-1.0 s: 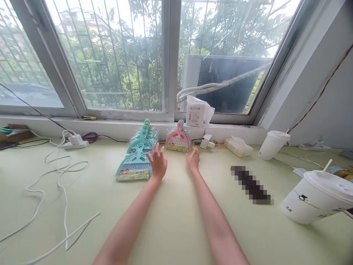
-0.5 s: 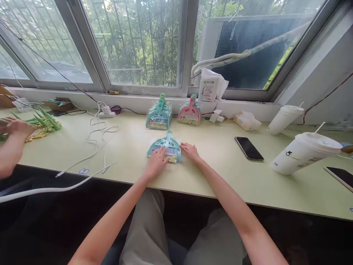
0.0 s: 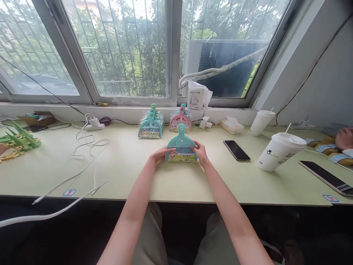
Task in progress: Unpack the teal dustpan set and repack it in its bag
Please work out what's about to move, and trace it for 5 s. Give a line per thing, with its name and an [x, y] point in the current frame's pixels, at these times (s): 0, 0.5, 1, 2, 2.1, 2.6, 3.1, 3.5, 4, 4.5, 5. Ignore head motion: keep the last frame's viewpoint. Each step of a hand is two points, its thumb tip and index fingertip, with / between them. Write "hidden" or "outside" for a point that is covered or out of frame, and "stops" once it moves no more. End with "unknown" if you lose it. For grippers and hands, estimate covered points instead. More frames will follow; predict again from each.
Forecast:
teal dustpan: [181, 145] [172, 138] [182, 142] [181, 148] [181, 149] [187, 153] [158, 159] [149, 156] stops
teal hand brush with blue bristles: [181, 144] [171, 137] [180, 142] [179, 149] [179, 149] [180, 155] [200, 159] stops
clear plastic bag: [181, 146] [171, 140] [175, 144] [130, 143] stops
colorful paper label strip: [181, 157] [178, 145] [190, 150] [219, 144] [220, 150] stops
left hand: [176, 147]/[178, 146] [166, 140]/[168, 140] [161, 140]/[166, 139] unknown
right hand: [189, 144]/[190, 139] [182, 146]/[180, 152] [188, 148]/[191, 144] [219, 140]/[205, 144] [222, 139]/[208, 143] [184, 146]/[183, 149] [202, 146]/[202, 150] [192, 136]/[194, 138] [185, 131]/[188, 130] [187, 123]/[191, 122] [186, 121]/[191, 116]

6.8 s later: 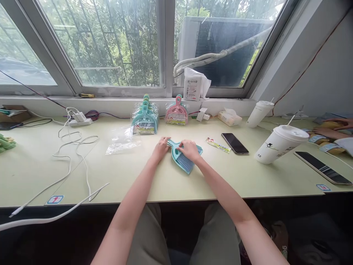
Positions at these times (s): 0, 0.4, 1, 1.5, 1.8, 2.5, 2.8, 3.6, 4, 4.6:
teal dustpan: [185, 155] [184, 154] [178, 154] [178, 154] [178, 154] [178, 154] [182, 152] [175, 143] [180, 146] [185, 152]
teal hand brush with blue bristles: [183, 157] [182, 155] [179, 153] [179, 153] [179, 153] [179, 153] [182, 151] [174, 143] [179, 146] [185, 151]
colorful paper label strip: [218, 145] [218, 145] [218, 145] [218, 145] [218, 145] [218, 145] [218, 145] [199, 156] [199, 147] [183, 160]
left hand: [168, 147]/[171, 138] [166, 146]/[171, 148] [151, 143]/[156, 138] [155, 142]/[159, 140] [155, 141]/[160, 141] [156, 135]/[156, 138] [174, 147]/[168, 154] [169, 142]/[168, 140] [173, 141]/[174, 139] [181, 149]/[182, 147]
right hand: [178, 148]/[180, 149] [176, 149]/[179, 150] [180, 127]/[176, 125] [181, 124]/[175, 119] [180, 121]/[177, 114] [198, 121]/[195, 119] [204, 142]/[204, 137] [202, 149]/[200, 146] [199, 135]/[195, 134] [178, 154]/[177, 147]

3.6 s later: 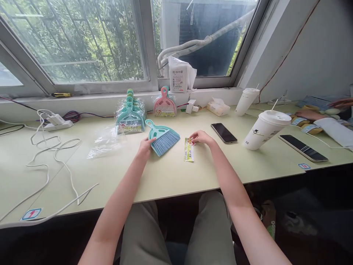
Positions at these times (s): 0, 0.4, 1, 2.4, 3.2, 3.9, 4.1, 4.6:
teal dustpan: [163, 138] [168, 142] [174, 147] [167, 139] [166, 138] [165, 138] [165, 135] [162, 131]
teal hand brush with blue bristles: [162, 138] [168, 142] [173, 146] [166, 137] [165, 136] [164, 137] [163, 134] [160, 130]
colorful paper label strip: [189, 149] [188, 141] [172, 155] [171, 145] [171, 142] [169, 144] [169, 140] [168, 136]
left hand: [157, 138]/[156, 136] [161, 137]/[162, 135] [169, 145]/[171, 142] [163, 142]/[163, 134] [158, 133]/[160, 133] [163, 141]/[161, 133] [162, 138]/[157, 132] [160, 135]/[153, 130]
right hand: [191, 142]/[190, 139] [187, 128]/[183, 128] [166, 150]/[164, 143] [181, 143]/[186, 142] [183, 138]/[185, 138] [179, 141]/[182, 139] [184, 126]/[186, 129] [169, 138]/[169, 135]

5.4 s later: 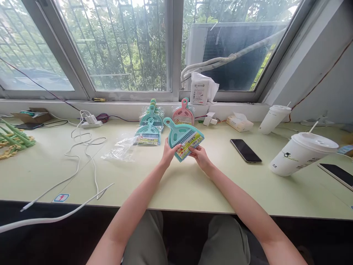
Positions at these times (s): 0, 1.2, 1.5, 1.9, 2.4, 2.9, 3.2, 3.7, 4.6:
teal dustpan: [184, 138] [190, 140] [187, 149] [184, 151] [182, 153] [186, 143] [181, 147] [185, 140] [185, 139]
teal hand brush with blue bristles: [182, 136] [188, 139] [185, 149] [182, 151] [180, 153] [185, 141] [180, 146] [183, 138] [184, 137]
clear plastic bag: [121, 149] [153, 143] [153, 141] [149, 138] [151, 139] [158, 133] [168, 132] [177, 125] [183, 139]
colorful paper label strip: [189, 145] [197, 143] [193, 149] [191, 151] [188, 152] [191, 146] [184, 151] [188, 145] [189, 144]
left hand: [181, 143]/[175, 136] [163, 146]/[166, 143] [159, 146]/[161, 142] [154, 145]/[156, 145] [151, 144]/[154, 145] [161, 139]/[163, 138] [172, 143]/[172, 138] [172, 140]/[171, 134] [175, 140]/[181, 140]
right hand: [189, 147]/[188, 145] [196, 144]/[197, 142] [194, 152]/[193, 150] [193, 153]/[191, 151] [190, 155]/[188, 153] [190, 148]/[190, 146] [184, 152]/[184, 149] [189, 147]/[190, 145] [190, 146]/[190, 144]

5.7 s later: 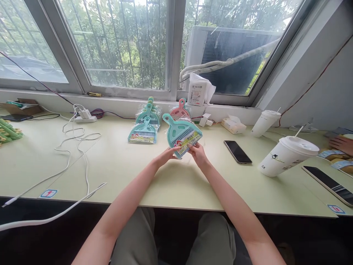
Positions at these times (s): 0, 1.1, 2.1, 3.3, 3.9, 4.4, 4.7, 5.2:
teal dustpan: [183, 135] [178, 138] [181, 136] [182, 135] [182, 136] [182, 136] [182, 136] [175, 134]
teal hand brush with blue bristles: [181, 133] [177, 136] [180, 135] [180, 134] [181, 135] [181, 134] [180, 135] [174, 132]
colorful paper label strip: [188, 142] [183, 144] [185, 142] [186, 142] [187, 142] [187, 143] [186, 143] [179, 140]
left hand: [181, 146]/[185, 142] [175, 148]/[177, 145] [178, 148]/[180, 143] [180, 149]/[182, 144] [180, 150]/[182, 145] [179, 150]/[182, 145] [179, 150]/[181, 145] [170, 145]/[173, 142]
right hand: [188, 143]/[188, 141] [195, 141]/[190, 143] [189, 144]/[192, 139] [195, 140]/[192, 139] [190, 142]/[191, 140] [190, 143]/[190, 140] [189, 142]/[190, 140] [201, 139]/[197, 138]

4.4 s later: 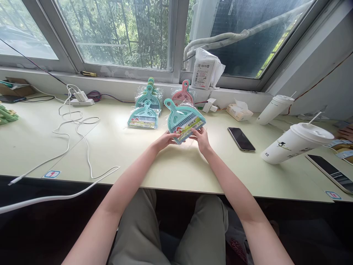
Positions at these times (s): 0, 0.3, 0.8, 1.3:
teal dustpan: [184, 121] [184, 121] [177, 119] [177, 126]
teal hand brush with blue bristles: [183, 119] [182, 120] [176, 117] [176, 124]
clear plastic bag: [185, 124] [185, 124] [178, 123] [177, 127]
colorful paper label strip: [189, 128] [188, 129] [180, 126] [180, 132]
left hand: [181, 135]/[183, 131] [180, 135]/[183, 130] [171, 131]/[174, 128] [169, 134]/[172, 132]
right hand: [192, 128]/[193, 126] [192, 128]/[192, 126] [204, 125]/[199, 124] [194, 129]/[192, 129]

